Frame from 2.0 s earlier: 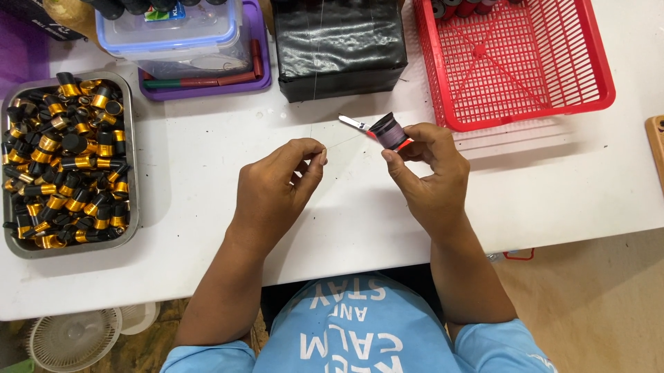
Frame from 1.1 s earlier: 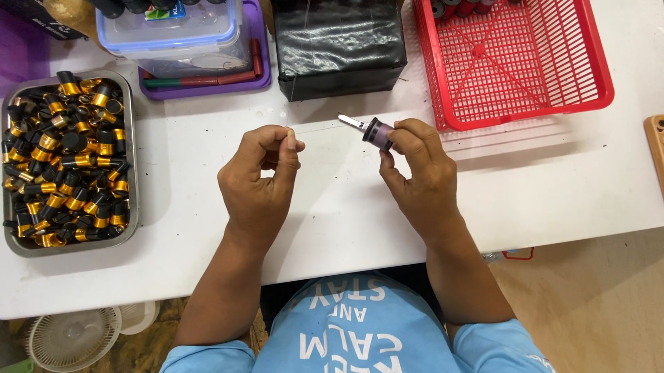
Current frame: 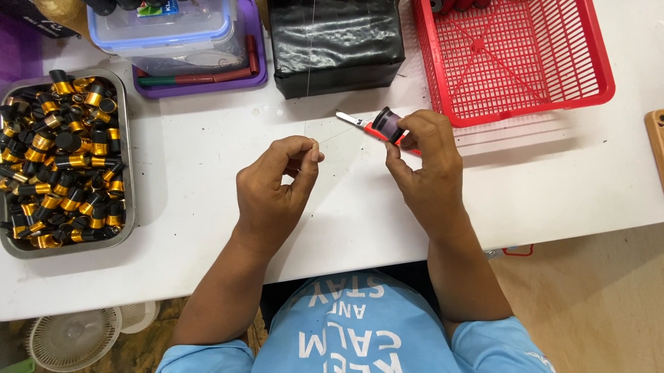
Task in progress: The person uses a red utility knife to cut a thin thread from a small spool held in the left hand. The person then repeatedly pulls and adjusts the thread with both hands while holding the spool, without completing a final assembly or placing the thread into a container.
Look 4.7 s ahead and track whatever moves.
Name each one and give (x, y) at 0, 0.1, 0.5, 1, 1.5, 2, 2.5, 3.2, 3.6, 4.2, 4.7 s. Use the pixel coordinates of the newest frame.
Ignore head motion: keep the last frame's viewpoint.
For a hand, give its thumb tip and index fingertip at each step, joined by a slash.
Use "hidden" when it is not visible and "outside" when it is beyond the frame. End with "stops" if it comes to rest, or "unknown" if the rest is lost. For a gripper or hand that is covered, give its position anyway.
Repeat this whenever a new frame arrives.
black spool of purple thread: (389, 125) (391, 123) (403, 123) (391, 146) (345, 175) (383, 135) (392, 129) (378, 156) (341, 202) (385, 137) (404, 131)
left hand: (313, 149)/(314, 150) (314, 149)/(316, 149) (331, 159)/(330, 154) (327, 159)/(333, 147) (296, 143)/(298, 135) (332, 170)/(331, 167) (342, 171)/(343, 163) (335, 168)/(342, 129) (298, 147)/(287, 113) (326, 173)/(325, 170) (340, 173)/(342, 166)
right hand: (392, 139)/(401, 122) (392, 139)/(404, 120) (408, 143)/(422, 124) (409, 159)/(406, 135) (349, 194)/(346, 166) (388, 150)/(399, 129) (392, 150)/(404, 122) (391, 164)/(390, 140) (351, 217)/(342, 190) (387, 152)/(400, 129) (413, 141)/(419, 122)

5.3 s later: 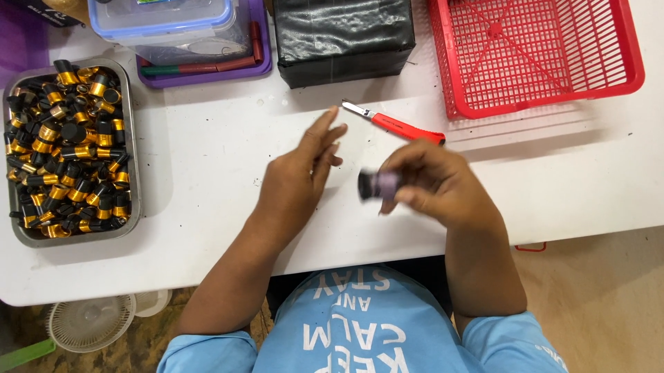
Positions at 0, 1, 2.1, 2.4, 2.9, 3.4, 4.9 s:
black spool of purple thread: (379, 185) (408, 120) (369, 219) (357, 212) (399, 160) (403, 140) (403, 130)
left hand: (331, 149)/(335, 107) (341, 161)/(343, 157) (326, 145)/(326, 109) (314, 139)/(317, 125) (351, 175)/(377, 153) (369, 166)/(378, 159) (357, 170)/(359, 164)
right hand: (395, 196)/(387, 166) (409, 138)/(424, 116) (383, 229)/(371, 202) (366, 226)/(359, 200) (416, 167)/(408, 143) (422, 141)/(414, 125) (415, 142)/(420, 123)

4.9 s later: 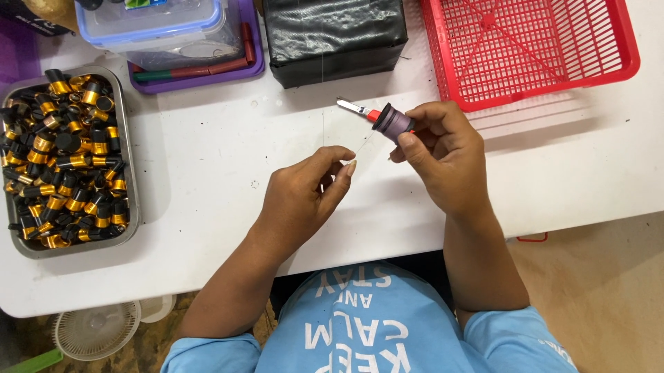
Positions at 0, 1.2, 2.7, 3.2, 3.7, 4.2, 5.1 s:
black spool of purple thread: (393, 123) (360, 151) (379, 138) (389, 147) (396, 148) stops
left hand: (348, 166)/(350, 159) (320, 153)/(323, 145) (366, 179)/(367, 136) (373, 194)/(381, 145) (377, 200)/(387, 150) (375, 198)/(383, 147) (371, 197)/(382, 148)
right hand: (405, 134)/(410, 115) (366, 171)/(369, 143) (392, 137)/(376, 121) (382, 153)/(381, 126) (393, 156)/(389, 136) (390, 158)/(385, 132) (385, 160)/(388, 132)

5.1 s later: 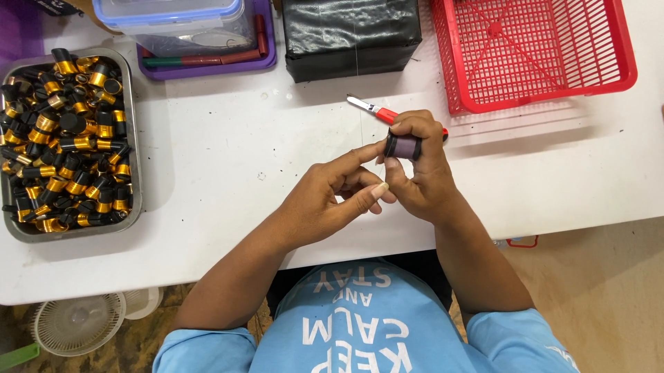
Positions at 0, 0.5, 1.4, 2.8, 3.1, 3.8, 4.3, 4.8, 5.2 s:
black spool of purple thread: (403, 146) (401, 142) (401, 145) (401, 120) (409, 100) (377, 165) (395, 108) (397, 95) (386, 119)
left hand: (380, 191)/(392, 144) (381, 189)/(392, 145) (383, 188)/(391, 143) (372, 170)/(373, 124) (366, 162)/(368, 124) (328, 123)/(316, 79) (343, 139)/(345, 132) (347, 153)/(346, 151) (352, 147)/(348, 146)
right hand: (392, 157)/(397, 130) (415, 145)/(400, 107) (405, 158)/(396, 123) (405, 136)/(410, 106) (420, 107)/(417, 89) (397, 174)/(377, 154) (397, 129)/(405, 98) (398, 115)/(409, 89) (396, 137)/(396, 113)

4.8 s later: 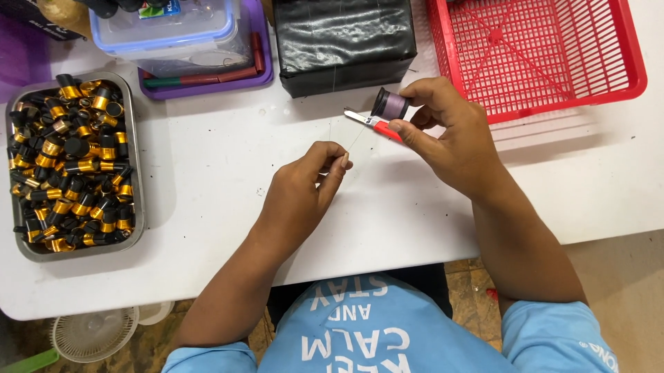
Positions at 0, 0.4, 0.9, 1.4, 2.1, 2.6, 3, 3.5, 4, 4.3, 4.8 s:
black spool of purple thread: (390, 106) (380, 131) (354, 202) (382, 122) (388, 125) (374, 193) (368, 156) (386, 122) (387, 128) (381, 153) (363, 183)
left hand: (342, 165)/(341, 162) (347, 159)/(343, 158) (302, 127)/(295, 107) (330, 165)/(332, 167) (348, 163)/(349, 162) (330, 152)/(338, 132) (313, 148)/(311, 140) (338, 169)/(339, 171) (348, 169)/(349, 167) (342, 165)/(347, 159) (312, 149)/(308, 127)
right hand: (392, 126)/(403, 99) (390, 149)/(390, 124) (365, 216)/(355, 193) (385, 141)/(393, 113) (400, 137)/(398, 115) (392, 200)/(376, 173) (378, 174)/(374, 146) (387, 140)/(399, 111) (399, 140)/(397, 119) (397, 164)/(390, 142) (376, 199)/(370, 175)

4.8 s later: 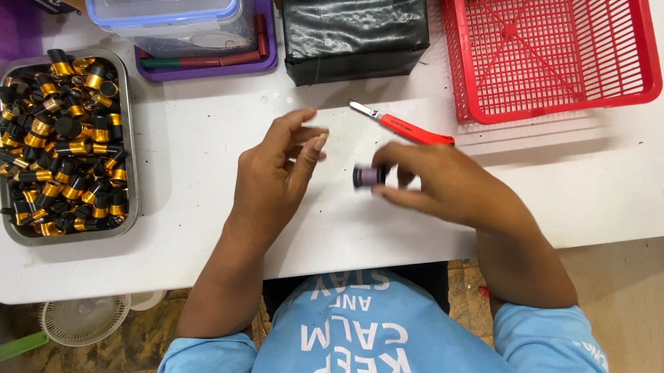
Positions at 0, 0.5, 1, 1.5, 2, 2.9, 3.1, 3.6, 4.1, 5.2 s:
black spool of purple thread: (368, 177) (391, 121) (405, 107) (397, 134) (364, 200) (403, 111) (404, 114) (394, 157) (370, 168) (406, 115)
left hand: (318, 140)/(315, 117) (337, 159)/(340, 161) (346, 161)/(347, 161) (347, 157)/(350, 154) (316, 132)/(309, 110) (346, 159)/(348, 160) (350, 154)/(350, 155) (341, 152)/(350, 141) (312, 136)/(310, 132) (344, 156)/(345, 155)
right hand: (381, 194)/(376, 170) (394, 141)/(404, 113) (411, 126)/(424, 99) (408, 147)/(407, 121) (380, 214)/(365, 190) (411, 128)/(424, 102) (414, 130)/(418, 108) (410, 169)/(399, 140) (381, 189)/(377, 160) (418, 127)/(420, 106)

